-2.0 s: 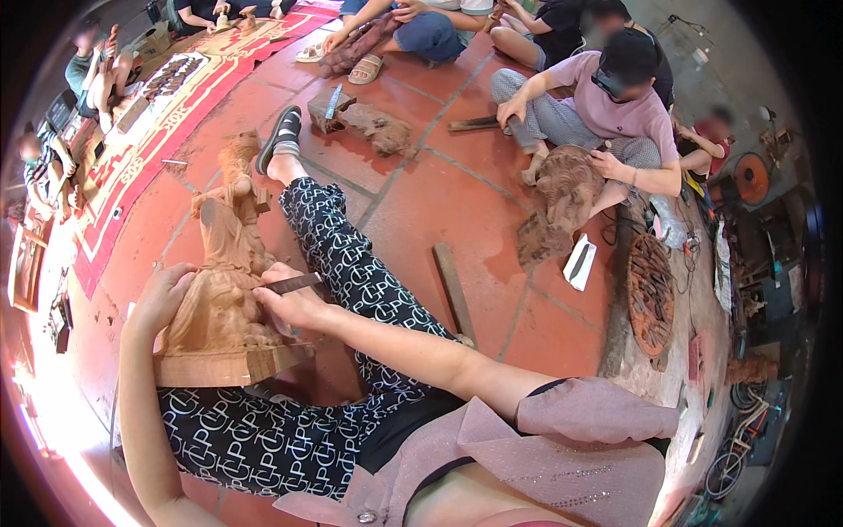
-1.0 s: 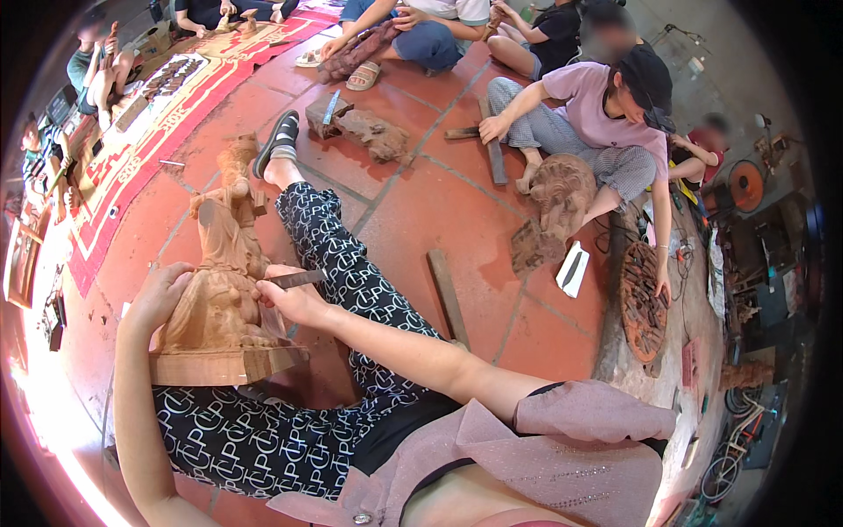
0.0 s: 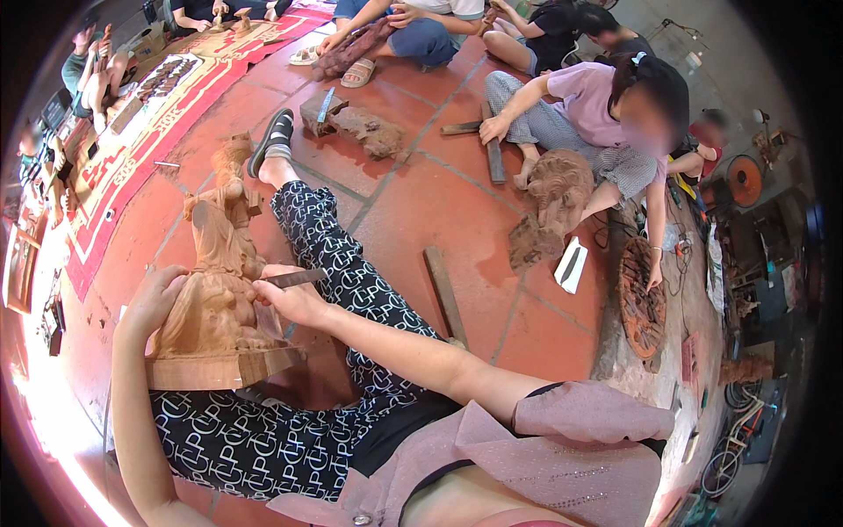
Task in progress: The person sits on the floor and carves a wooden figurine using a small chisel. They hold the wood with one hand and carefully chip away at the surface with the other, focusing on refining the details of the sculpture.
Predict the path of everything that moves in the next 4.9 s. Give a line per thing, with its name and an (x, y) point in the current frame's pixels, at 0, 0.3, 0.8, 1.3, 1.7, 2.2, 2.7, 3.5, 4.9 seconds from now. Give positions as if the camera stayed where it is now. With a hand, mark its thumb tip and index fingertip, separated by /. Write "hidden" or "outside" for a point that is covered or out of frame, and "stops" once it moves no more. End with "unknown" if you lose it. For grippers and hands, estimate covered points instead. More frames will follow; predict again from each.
flat metal chisel: (291, 278) (291, 275) (286, 282) (287, 291) (306, 278) (306, 281) (305, 289) (295, 293) (297, 297)

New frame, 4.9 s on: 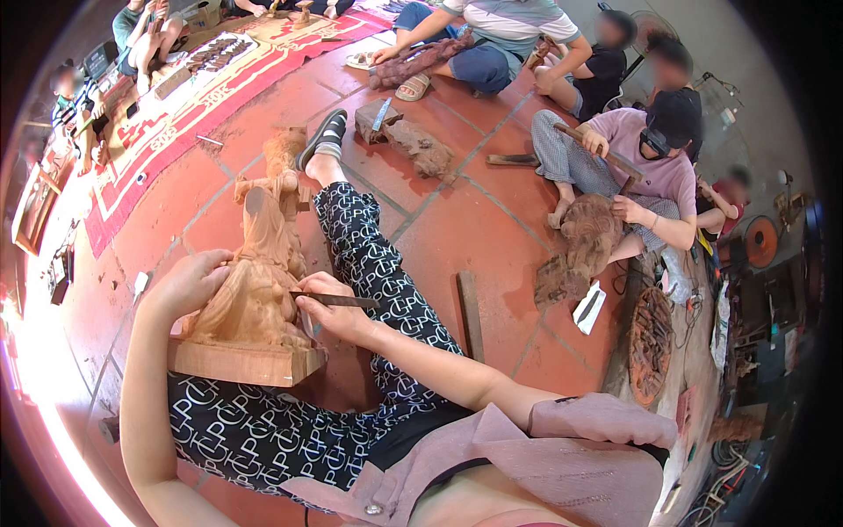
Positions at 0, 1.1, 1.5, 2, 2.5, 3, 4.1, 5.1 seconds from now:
flat metal chisel: (336, 300) (336, 289) (344, 284) (370, 272) (339, 308) (341, 297) (333, 252) (338, 282)
right hand: (304, 297)/(301, 289) (301, 296)/(301, 290) (307, 291)/(309, 288) (330, 274)/(328, 281) (308, 301)/(308, 295) (308, 296)/(303, 288) (306, 276)/(305, 280) (310, 288)/(306, 292)

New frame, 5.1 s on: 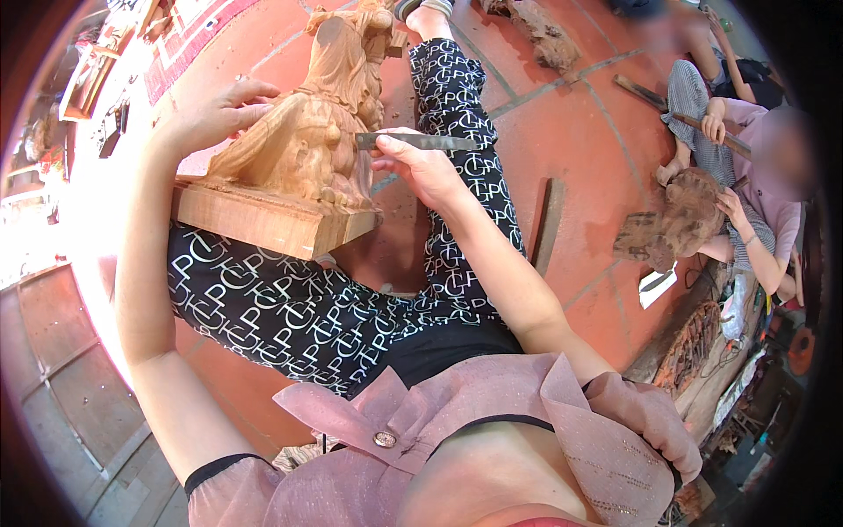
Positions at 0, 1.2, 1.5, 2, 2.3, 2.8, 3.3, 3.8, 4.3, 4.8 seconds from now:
flat metal chisel: (418, 141) (407, 150) (403, 145) (424, 178) (415, 169) (400, 155) (395, 168) (407, 158) (402, 151) (437, 144)
light wooden figurine with square base: (320, 119) (321, 122) (322, 117) (323, 93) (323, 93) (323, 93) (325, 114) stops
left hand: (264, 110)/(274, 96) (265, 111)/(273, 102) (266, 111)/(273, 101) (416, 158)/(461, 111) (425, 196)/(457, 170) (326, 83)/(337, 44) (299, 97)/(310, 84) (295, 95)/(299, 89) (298, 99)/(298, 90) (288, 94)/(288, 90)
right hand: (382, 139)/(375, 143) (367, 148)/(364, 156) (366, 150)/(364, 148) (364, 167)/(368, 154) (362, 157)/(370, 143) (373, 147)/(377, 135) (373, 154)/(371, 142) (382, 154)/(379, 139) (379, 148)/(376, 133) (411, 142)/(413, 124)

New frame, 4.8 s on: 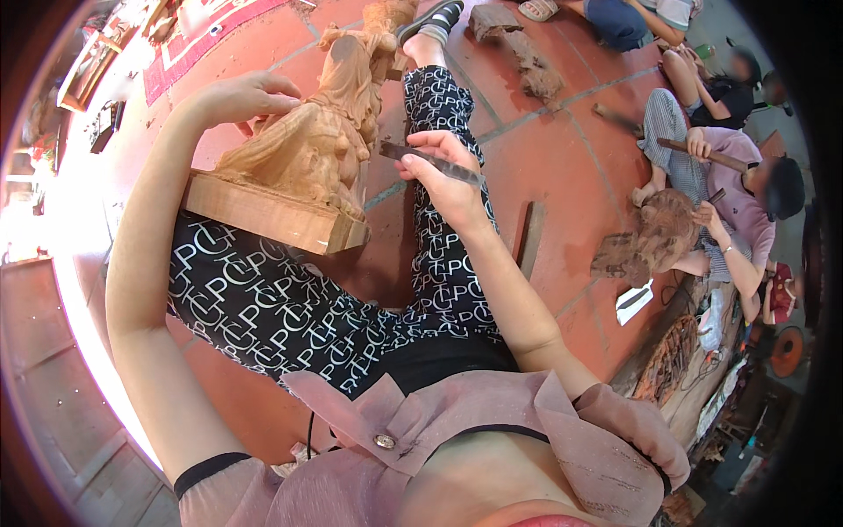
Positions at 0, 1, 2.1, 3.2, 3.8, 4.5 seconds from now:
flat metal chisel: (432, 162) (426, 141) (414, 142) (404, 143) (403, 147) (410, 143)
right hand: (408, 159)/(411, 142) (398, 135)/(396, 134) (390, 135)/(386, 135) (379, 137)/(374, 141) (377, 140)/(371, 143) (383, 135)/(377, 136)

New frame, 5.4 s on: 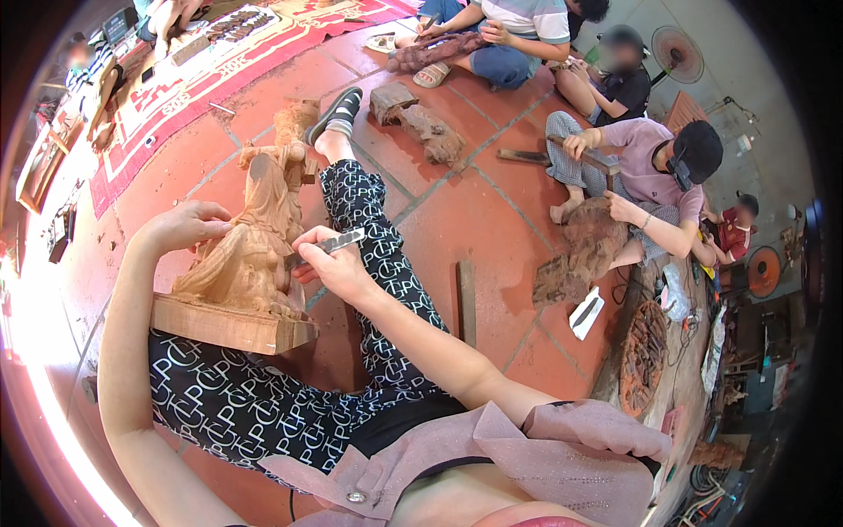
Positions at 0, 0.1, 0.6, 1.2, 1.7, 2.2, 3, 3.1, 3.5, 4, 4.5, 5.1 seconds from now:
flat metal chisel: (325, 246) (325, 252) (362, 241) (326, 271) (330, 265) (325, 267) (349, 266) (346, 268) (335, 254) (352, 230) (328, 228) (338, 245)
right hand: (301, 246)/(296, 248) (298, 251)/(293, 253) (334, 236)/(334, 226) (299, 273)/(301, 265) (301, 266)/(304, 261) (295, 274)/(296, 272) (319, 273)/(315, 266) (318, 276)/(316, 267) (304, 259)/(309, 255) (320, 227)/(320, 226) (294, 234)/(297, 233) (316, 247)/(313, 241)

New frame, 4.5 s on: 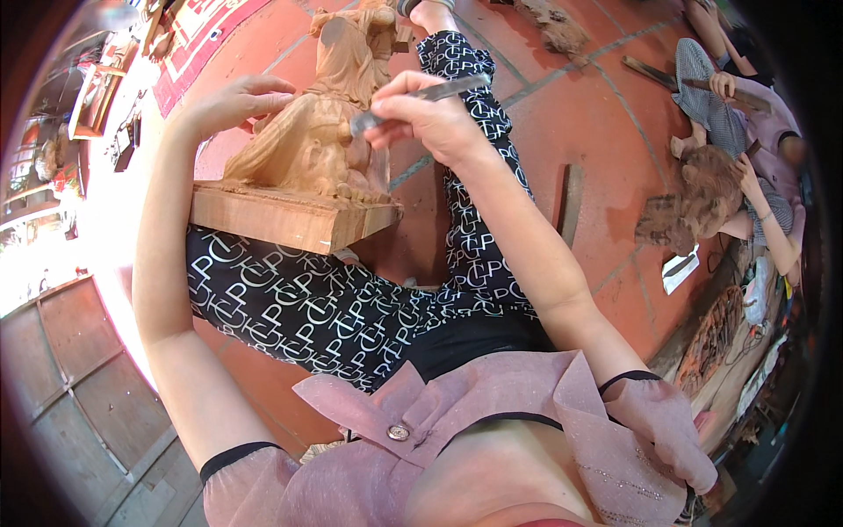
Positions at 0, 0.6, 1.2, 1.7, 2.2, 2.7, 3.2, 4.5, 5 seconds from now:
flat metal chisel: (421, 97) (434, 120) (388, 98) (436, 103) (400, 124) (412, 120) (412, 115) stops
left hand: (288, 97)/(292, 96) (283, 87)/(285, 101) (284, 90)/(284, 105) (281, 97)/(283, 113) (288, 92)/(287, 109) (296, 94)/(295, 105) (294, 90)/(291, 102) stops
right hand: (377, 103)/(381, 102) (406, 120)/(404, 113) (374, 104)/(373, 97) (397, 103)/(396, 106) (382, 120)/(380, 113) (389, 106)/(378, 105) stops

